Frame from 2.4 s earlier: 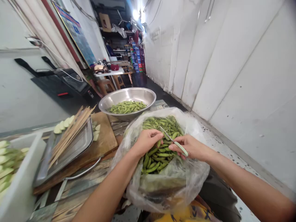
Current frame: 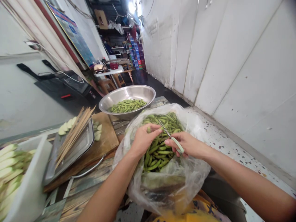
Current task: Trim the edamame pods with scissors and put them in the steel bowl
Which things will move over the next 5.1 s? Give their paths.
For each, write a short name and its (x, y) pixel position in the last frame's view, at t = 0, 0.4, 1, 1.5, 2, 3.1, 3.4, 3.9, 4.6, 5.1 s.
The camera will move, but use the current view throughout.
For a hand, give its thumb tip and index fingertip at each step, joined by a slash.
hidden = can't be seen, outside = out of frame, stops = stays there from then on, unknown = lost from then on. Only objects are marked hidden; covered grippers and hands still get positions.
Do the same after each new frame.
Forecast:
scissors with pale green handles: (171, 138) (175, 136) (173, 139) (172, 138) (178, 133) (175, 141) (177, 138) (173, 139) (178, 133) (176, 138)
handful of green edamame pods: (150, 129) (148, 128) (157, 132) (158, 132) (149, 129) (160, 135) (160, 132) (159, 127) (151, 124) (155, 130)
left hand: (164, 130)/(161, 128) (161, 127)/(159, 127) (164, 130)/(161, 136) (164, 129)/(161, 136) (153, 127)/(149, 134) (162, 138)/(164, 139) (161, 131)/(161, 138) (160, 125)/(157, 128) (154, 126)/(155, 124) (162, 134)/(160, 133)
right hand: (162, 144)/(171, 148) (168, 139)/(174, 146) (165, 146)/(170, 148) (164, 144)/(173, 150) (172, 136)/(175, 143) (169, 150)/(179, 153) (169, 144)/(180, 149) (167, 140)/(169, 149) (172, 132)/(172, 142) (168, 141)/(173, 147)

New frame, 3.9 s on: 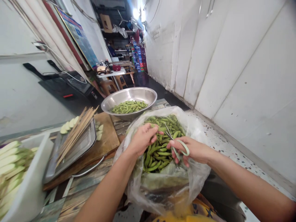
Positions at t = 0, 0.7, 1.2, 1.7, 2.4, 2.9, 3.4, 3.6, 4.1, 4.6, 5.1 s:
scissors with pale green handles: (173, 141) (179, 135) (176, 140) (175, 142) (174, 142) (172, 140) (182, 137) (183, 139) (184, 137) (180, 137) (180, 137)
handful of green edamame pods: (160, 129) (152, 126) (155, 132) (156, 130) (153, 128) (153, 129) (104, 88) hidden hidden hidden hidden
handful of green edamame pods: hidden hidden hidden hidden hidden hidden hidden hidden hidden (169, 127) (164, 123)
left hand: (161, 126)/(158, 129) (155, 128)/(156, 125) (163, 135)/(161, 134) (164, 132)/(161, 133) (160, 125)/(156, 129) (162, 126)/(157, 131) (113, 86)/(108, 84) (129, 93)/(118, 85) (170, 144)/(170, 137) (171, 133)/(171, 129) (171, 128)/(165, 127)
right hand: (168, 141)/(169, 151) (173, 134)/(172, 143) (169, 143)/(174, 149) (168, 148)/(173, 152) (167, 146)/(174, 152) (164, 143)/(173, 150) (177, 138)/(176, 146) (178, 139)/(176, 147) (180, 138)/(178, 147) (173, 141)/(178, 147) (172, 138)/(177, 146)

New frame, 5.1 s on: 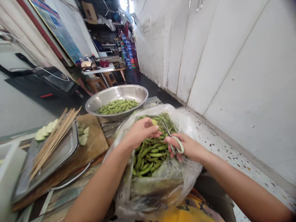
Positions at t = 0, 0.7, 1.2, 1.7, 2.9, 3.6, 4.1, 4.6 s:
handful of green edamame pods: (154, 123) (153, 122) (156, 136) (158, 130) (153, 125) (151, 126) (156, 131) hidden
left hand: (162, 128)/(156, 127) (160, 124)/(153, 126) (155, 138)/(161, 137) (161, 130)/(160, 128) (161, 127)/(159, 124) (160, 125)/(157, 123) (160, 131)/(159, 133) (126, 112)/(125, 109)
right hand: (163, 138)/(168, 146) (160, 134)/(163, 143) (169, 130)/(168, 139) (164, 139)/(168, 146) (159, 141)/(167, 146) (160, 144)/(166, 147) (162, 147)/(169, 149) (168, 137)/(170, 145)

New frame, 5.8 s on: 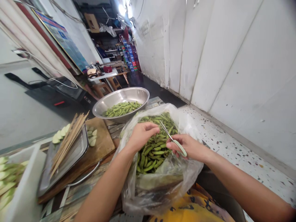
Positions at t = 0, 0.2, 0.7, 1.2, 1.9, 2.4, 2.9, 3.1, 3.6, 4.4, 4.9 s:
scissors with pale green handles: (173, 139) (170, 139) (171, 138) (170, 136) (178, 135) (173, 141) (174, 137) (173, 138) (170, 137) (178, 134) (175, 140)
left hand: (160, 129)/(159, 129) (161, 130)/(160, 134) (162, 127)/(159, 127) (163, 129)/(159, 128) (164, 133)/(165, 136) (164, 133)/(163, 137) (161, 131)/(159, 129) (161, 128)/(157, 128) (164, 130)/(158, 132) (162, 134)/(162, 136) (163, 133)/(160, 139)
right hand: (164, 145)/(169, 148) (162, 147)/(167, 149) (162, 141)/(169, 147) (163, 140)/(172, 146) (169, 139)/(176, 146) (165, 147)/(177, 152) (166, 142)/(174, 148) (163, 142)/(172, 148) (161, 143)/(170, 147) (171, 137)/(176, 145) (168, 148)/(175, 151)

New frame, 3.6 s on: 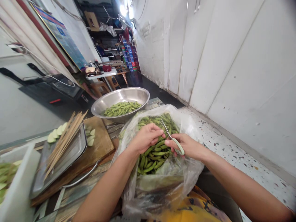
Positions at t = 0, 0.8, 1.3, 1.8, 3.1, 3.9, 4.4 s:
scissors with pale green handles: (172, 138) (179, 135) (176, 141) (174, 139) (172, 140) (191, 131) (183, 136)
left hand: (165, 131)/(159, 132) (162, 135)/(162, 136) (164, 134)/(161, 139) (162, 130)/(159, 131) (160, 133)/(159, 141) (165, 119)/(160, 121) (166, 130)/(167, 131)
right hand: (162, 143)/(170, 148) (172, 138)/(177, 145) (169, 149)/(176, 152) (167, 143)/(175, 148) (164, 144)/(173, 150) (187, 130)/(181, 137) (175, 141)/(181, 147)

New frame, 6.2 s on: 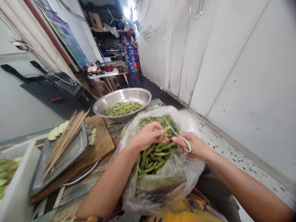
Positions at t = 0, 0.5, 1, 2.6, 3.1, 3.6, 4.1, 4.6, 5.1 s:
scissors with pale green handles: (178, 136) (183, 134) (181, 137) (180, 137) (178, 136) (184, 138) (185, 139) (177, 142) (177, 139)
handful of green edamame pods: (163, 133) (162, 141) (164, 139) (157, 125) (156, 125) hidden hidden hidden hidden
left hand: (167, 131)/(162, 130) (166, 148)/(164, 143) (167, 140)/(167, 140) (161, 125)/(157, 126) (158, 124)/(153, 125) (129, 100)/(120, 92) (170, 137)/(169, 141) (168, 134)/(165, 143) (165, 128)/(161, 128)
right hand: (170, 139)/(176, 146) (176, 136)/(181, 144) (175, 141)/(179, 148) (173, 139)/(178, 150) (172, 137)/(173, 146) (180, 134)/(175, 143) (179, 141)/(181, 150) (170, 147)/(179, 154) (171, 141)/(173, 149)

